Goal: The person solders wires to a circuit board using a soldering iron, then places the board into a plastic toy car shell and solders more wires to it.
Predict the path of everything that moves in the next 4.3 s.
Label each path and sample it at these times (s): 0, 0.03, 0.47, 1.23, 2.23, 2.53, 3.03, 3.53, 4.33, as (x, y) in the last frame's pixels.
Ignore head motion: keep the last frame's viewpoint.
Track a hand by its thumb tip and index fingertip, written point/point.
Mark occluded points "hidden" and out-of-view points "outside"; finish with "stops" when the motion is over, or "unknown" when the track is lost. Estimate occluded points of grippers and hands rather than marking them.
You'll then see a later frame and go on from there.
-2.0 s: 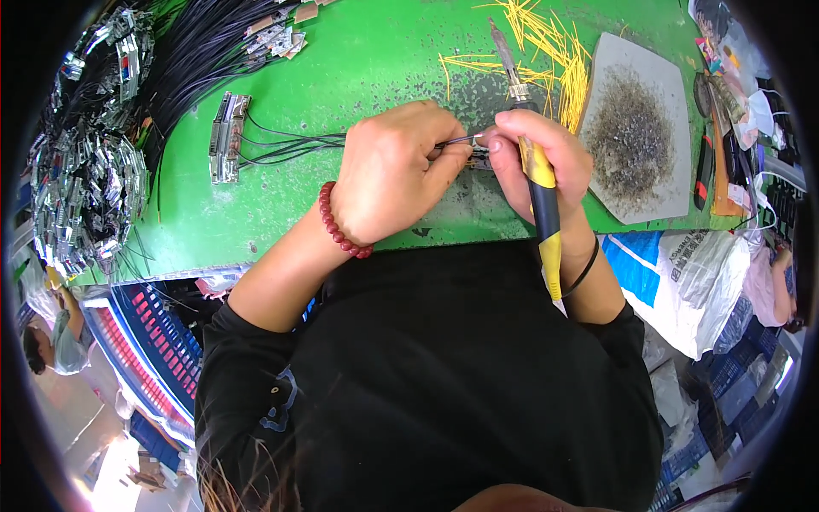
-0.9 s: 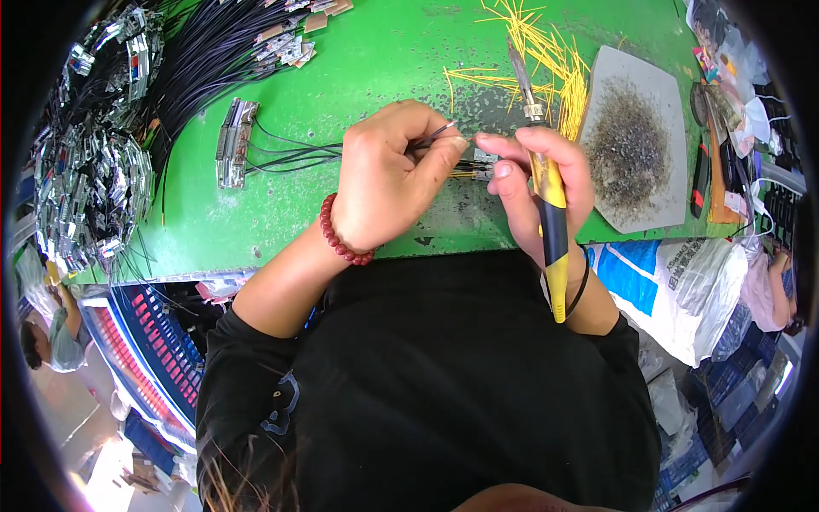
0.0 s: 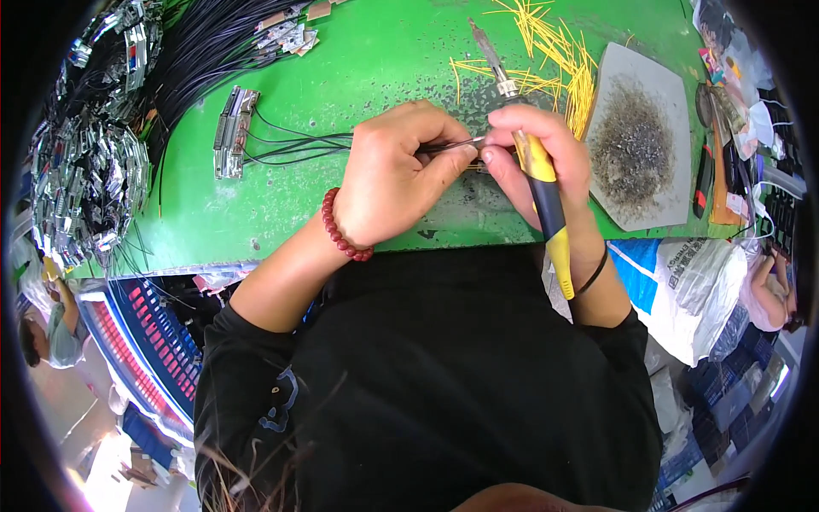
yellow and black soldering iron: (534, 160) (532, 160) (518, 168) (596, 189) (673, 216) (674, 214) (677, 222) (677, 240) (641, 245)
black wire harness with circuit board and chrome piece: (335, 143) (334, 143) (336, 145) (347, 133) (356, 126) (355, 127) (355, 128) (355, 129) (347, 133)
left hand: (463, 150)/(456, 146) (463, 151)/(456, 148) (462, 158)/(454, 150) (456, 154)/(457, 150) (446, 156)/(446, 152) (446, 159)/(446, 153) (445, 159)/(446, 153) (446, 159)/(447, 153) (455, 153)/(452, 151)
right hand: (483, 147)/(492, 110) (484, 148)/(490, 113) (503, 162)/(481, 145) (561, 168)/(572, 133) (660, 186)/(666, 185) (663, 183)/(668, 183) (669, 200)/(673, 199) (670, 220)/(674, 217) (630, 224)/(635, 218)

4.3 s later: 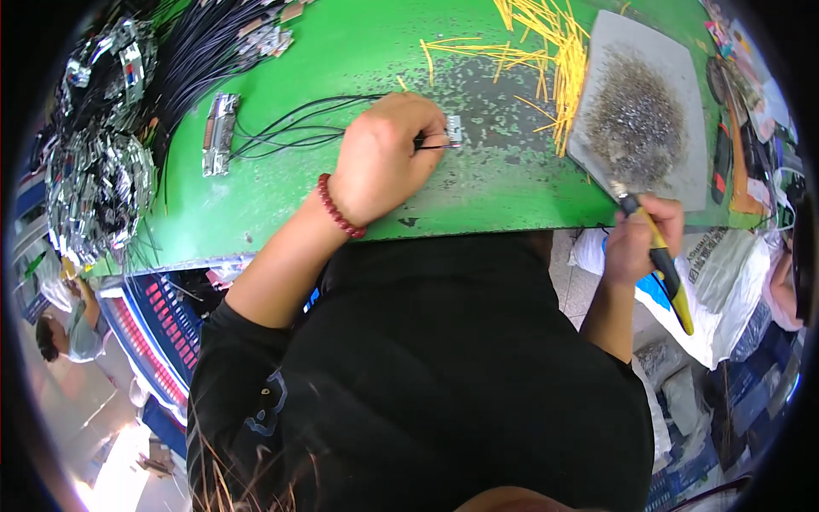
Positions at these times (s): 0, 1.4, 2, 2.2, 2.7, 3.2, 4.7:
yellow and black soldering iron: (650, 232) (564, 201) (567, 201) (568, 200) (566, 197) hidden (557, 188)
right hand: (637, 208)/(643, 202) (530, 186)/(542, 174) (534, 188)/(545, 173) stops

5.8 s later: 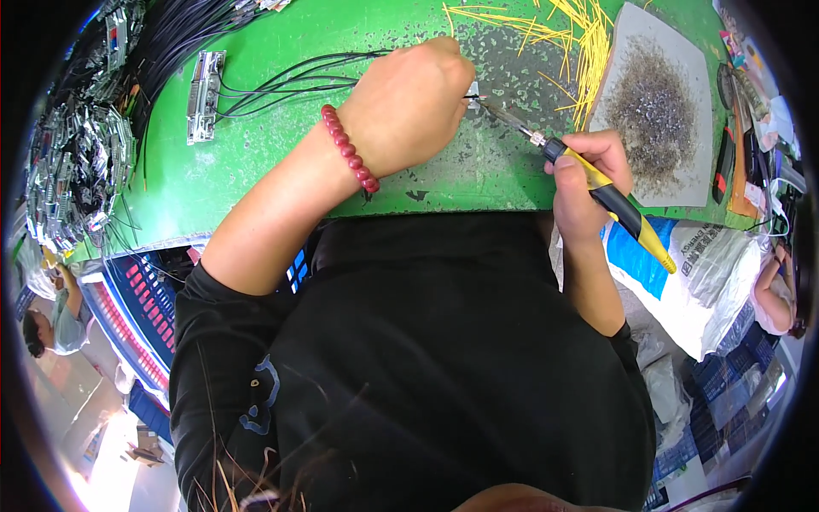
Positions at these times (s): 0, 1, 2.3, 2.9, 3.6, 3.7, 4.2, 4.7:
yellow and black soldering iron: (586, 172) (587, 158) (557, 117) (542, 103) (579, 118) (591, 139) (594, 169) (595, 167)
right hand: (553, 153)/(567, 142) (552, 141)/(564, 104) (504, 102)/(515, 71) (495, 92)/(497, 59) (530, 93)/(538, 63) (552, 110)/(554, 71) (564, 150)/(572, 131) (560, 146)/(572, 133)

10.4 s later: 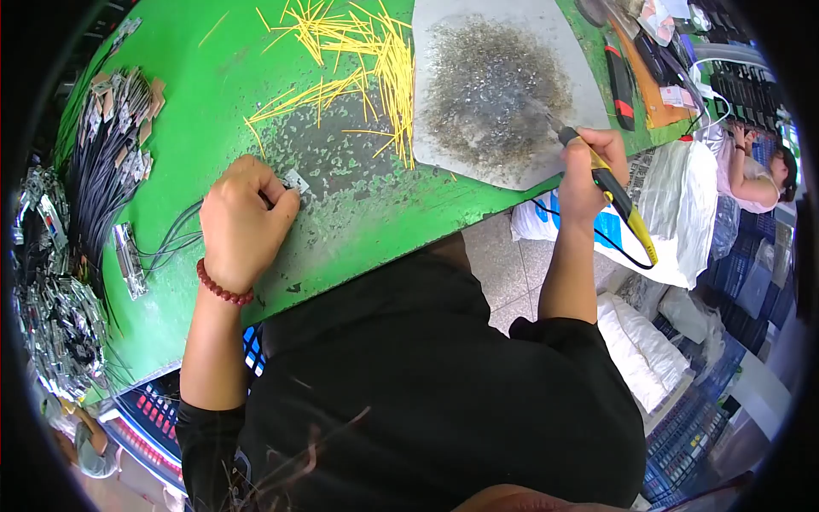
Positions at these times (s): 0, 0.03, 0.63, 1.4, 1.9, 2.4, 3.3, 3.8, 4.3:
yellow and black soldering iron: (596, 164) (597, 164) (455, 197) (421, 195) (429, 193) (431, 189) (429, 188) (428, 188) (419, 186)
black wire harness with circuit board and chrome piece: (182, 230) (181, 231) (201, 223) stops
right hand: (573, 138)/(579, 136) (572, 138)/(577, 136) (416, 196)/(424, 174) (387, 199)/(396, 178) (397, 194)/(406, 169) (398, 194)/(410, 168) (396, 194)/(407, 166) (395, 193)/(406, 165) (386, 193)/(394, 169)

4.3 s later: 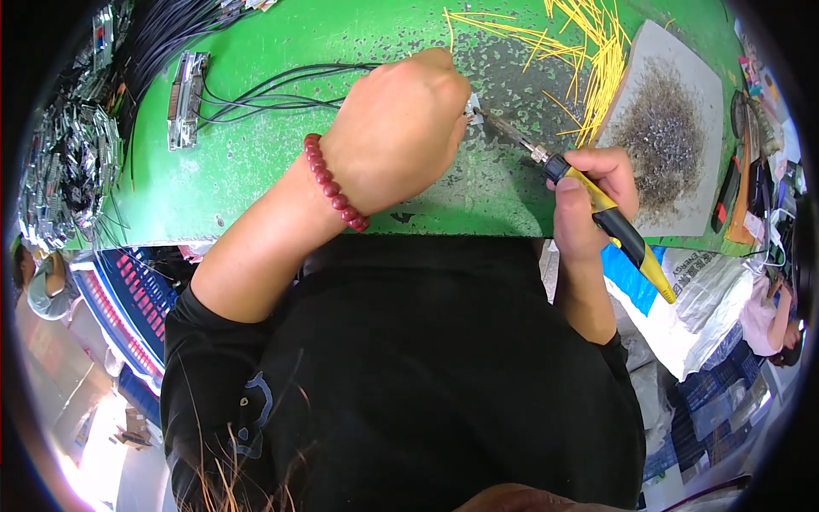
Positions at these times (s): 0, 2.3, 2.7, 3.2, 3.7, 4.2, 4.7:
yellow and black soldering iron: (590, 192) (580, 178) (553, 184) (569, 184) (596, 181) (596, 152) (595, 157)
black wire harness with circuit board and chrome piece: (316, 92) (311, 86) (322, 85) (324, 91) (269, 99) stops
left hand: (451, 111)/(434, 113) (324, 83)/(307, 69) (308, 123)/(297, 115) (317, 118)/(307, 113) (167, 30)/(160, 29) unknown
right hand: (558, 179)/(569, 160) (557, 139)/(566, 119) (539, 133)/(552, 119) (540, 142)/(552, 121) (572, 146)/(578, 117) (578, 132)/(587, 114) (575, 118)/(582, 94)

